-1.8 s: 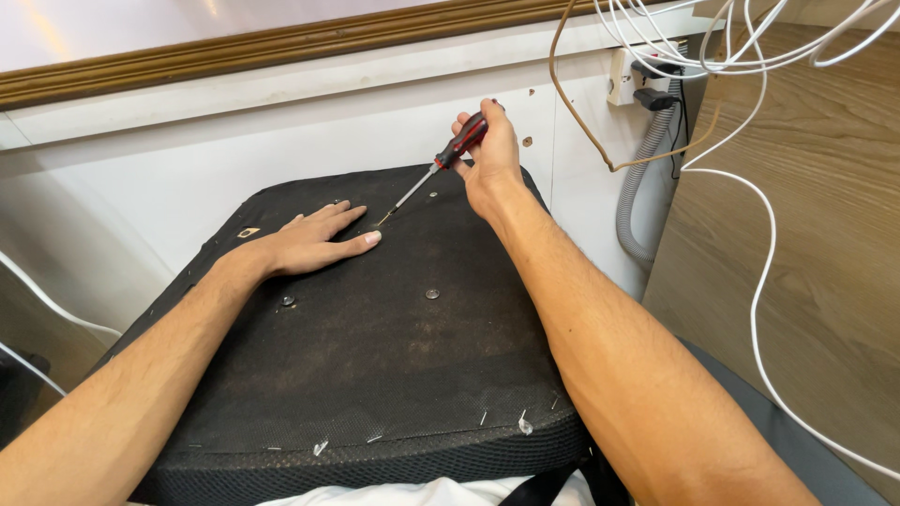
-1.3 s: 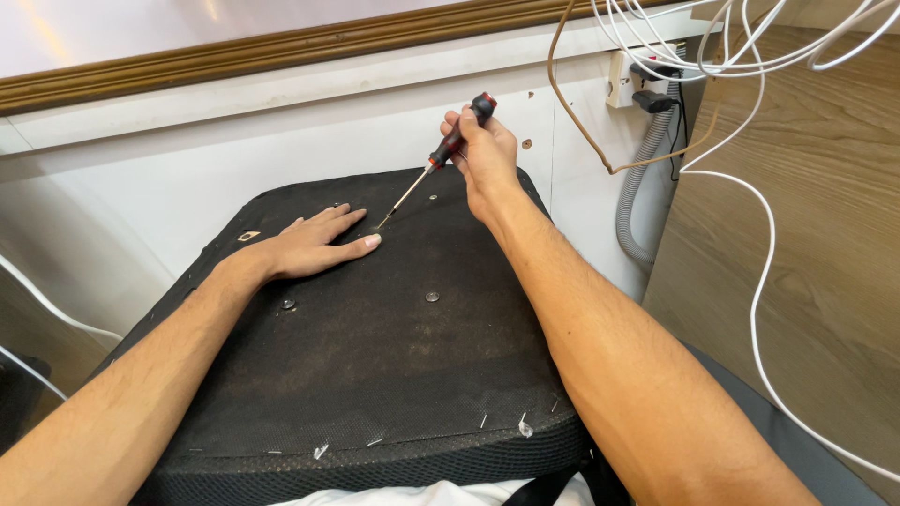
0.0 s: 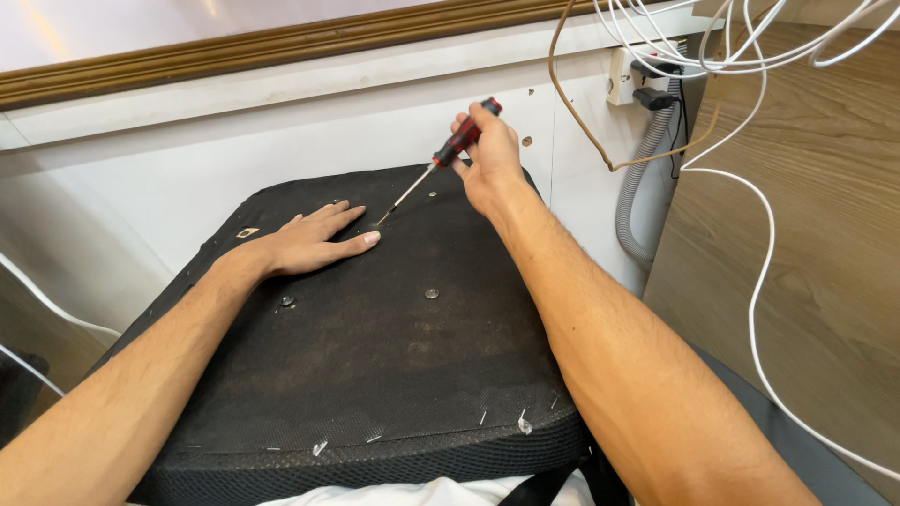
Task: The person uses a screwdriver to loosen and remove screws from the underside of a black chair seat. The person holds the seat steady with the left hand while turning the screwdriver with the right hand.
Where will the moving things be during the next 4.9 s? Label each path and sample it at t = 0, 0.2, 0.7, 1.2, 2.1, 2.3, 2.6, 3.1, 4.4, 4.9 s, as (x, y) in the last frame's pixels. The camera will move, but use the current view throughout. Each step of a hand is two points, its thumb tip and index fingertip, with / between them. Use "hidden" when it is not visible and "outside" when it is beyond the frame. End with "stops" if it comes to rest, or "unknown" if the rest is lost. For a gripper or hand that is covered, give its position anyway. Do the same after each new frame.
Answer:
red and black screwdriver: (444, 155) (433, 143) (432, 139) (448, 160) (449, 162) (440, 149) (449, 162) (450, 164) (451, 160) (447, 157)
right hand: (471, 97)/(464, 104) (444, 103)/(457, 106) (459, 122)/(464, 103) (466, 107)/(467, 120) (466, 101)/(477, 114) (465, 101)/(460, 104) (453, 105)/(462, 121) (464, 99)/(472, 120) (471, 102)/(473, 113) (468, 99)/(466, 111)

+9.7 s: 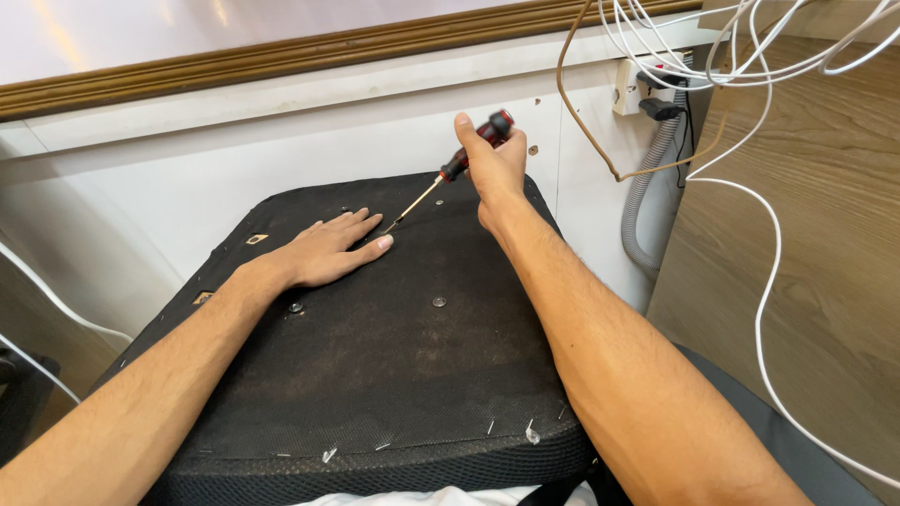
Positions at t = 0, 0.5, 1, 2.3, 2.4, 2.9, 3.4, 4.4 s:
right hand: (464, 120)/(486, 130) (461, 111)/(482, 121) (465, 116)/(478, 120) (472, 110)/(476, 121) (474, 109)/(466, 118) (465, 115)/(470, 119) (456, 114)/(471, 122) (475, 110)/(480, 115)

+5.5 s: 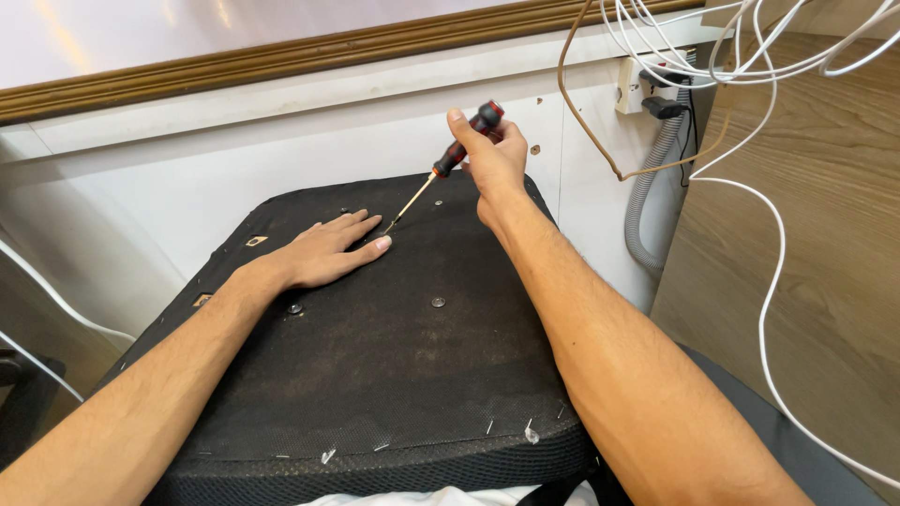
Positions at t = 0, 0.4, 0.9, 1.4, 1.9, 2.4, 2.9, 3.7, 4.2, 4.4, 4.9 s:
right hand: (458, 118)/(471, 125) (458, 116)/(468, 120) (446, 114)/(462, 120) (453, 117)/(473, 117) (456, 111)/(478, 117) (456, 112)/(478, 119) (458, 111)/(476, 119) (450, 115)/(470, 119) (459, 113)/(476, 121) (470, 106)/(466, 108) (467, 109)/(458, 112)

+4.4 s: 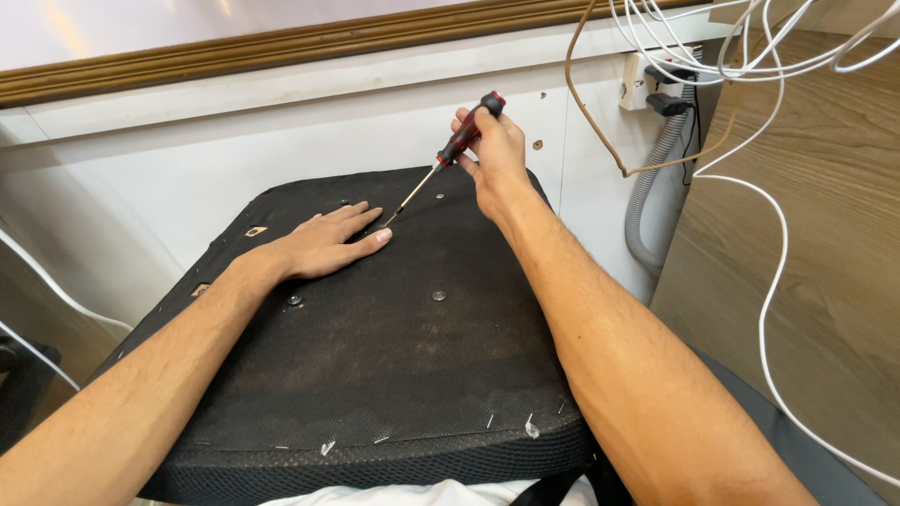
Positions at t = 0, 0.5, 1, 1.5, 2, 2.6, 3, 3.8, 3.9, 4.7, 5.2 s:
red and black screwdriver: (450, 150) (447, 148) (443, 147) (444, 145) (446, 148) (454, 159) (445, 148) (442, 143) (441, 144) (449, 149) (442, 169)
right hand: (474, 100)/(470, 102) (470, 103)/(462, 106) (462, 104)/(464, 105) (460, 106)/(470, 109) (455, 107)/(469, 109) (461, 108)/(475, 115) (452, 108)/(470, 117) (462, 106)/(473, 97) (453, 108)/(473, 102) (471, 102)/(474, 107) (468, 120)/(467, 131)

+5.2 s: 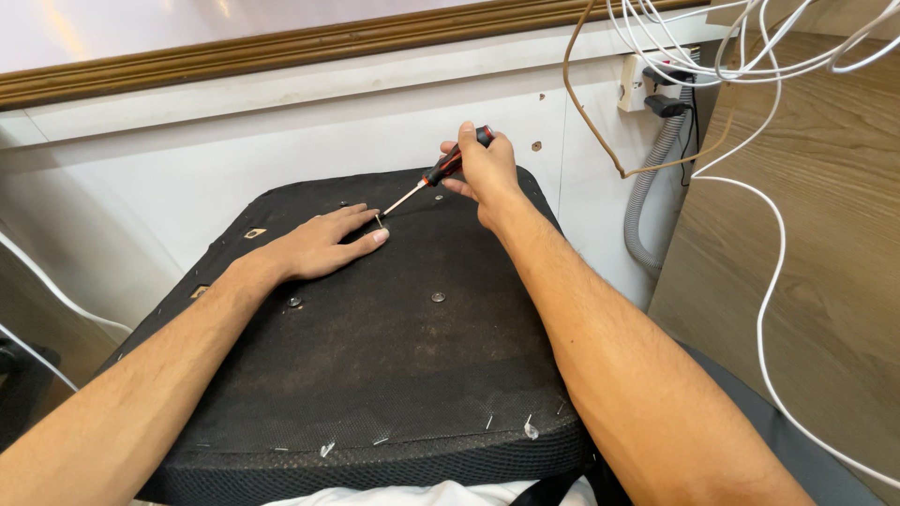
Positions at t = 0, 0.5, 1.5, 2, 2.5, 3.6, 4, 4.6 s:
red and black screwdriver: (442, 170) (457, 145) (446, 129) (434, 124) (434, 126) (427, 128) stops
long metal screw: (380, 221) (423, 206) stops
right hand: (468, 122)/(467, 133) (490, 87)/(488, 96) (431, 73)/(450, 72) (440, 45)/(422, 73) (455, 41)/(422, 79) (423, 47)/(414, 72) (425, 48)/(410, 72) (436, 48)/(404, 74)

